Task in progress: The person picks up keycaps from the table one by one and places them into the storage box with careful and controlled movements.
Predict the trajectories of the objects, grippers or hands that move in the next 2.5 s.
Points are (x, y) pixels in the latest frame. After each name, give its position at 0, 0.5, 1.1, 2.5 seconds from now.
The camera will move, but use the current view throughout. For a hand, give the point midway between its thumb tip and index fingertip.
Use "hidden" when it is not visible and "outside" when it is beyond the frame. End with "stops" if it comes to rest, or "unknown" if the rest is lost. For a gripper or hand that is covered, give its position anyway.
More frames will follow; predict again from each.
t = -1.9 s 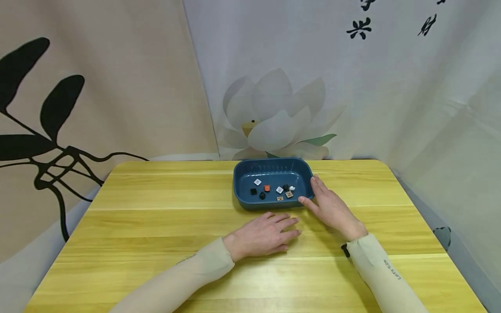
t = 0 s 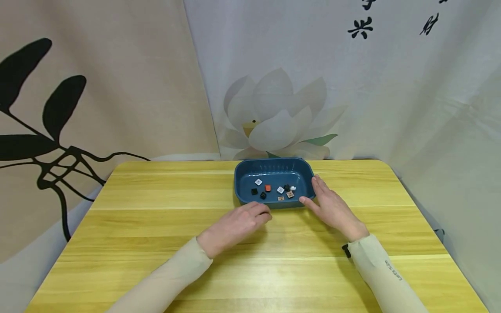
left hand: (261, 219) (259, 203) (255, 193) (254, 188)

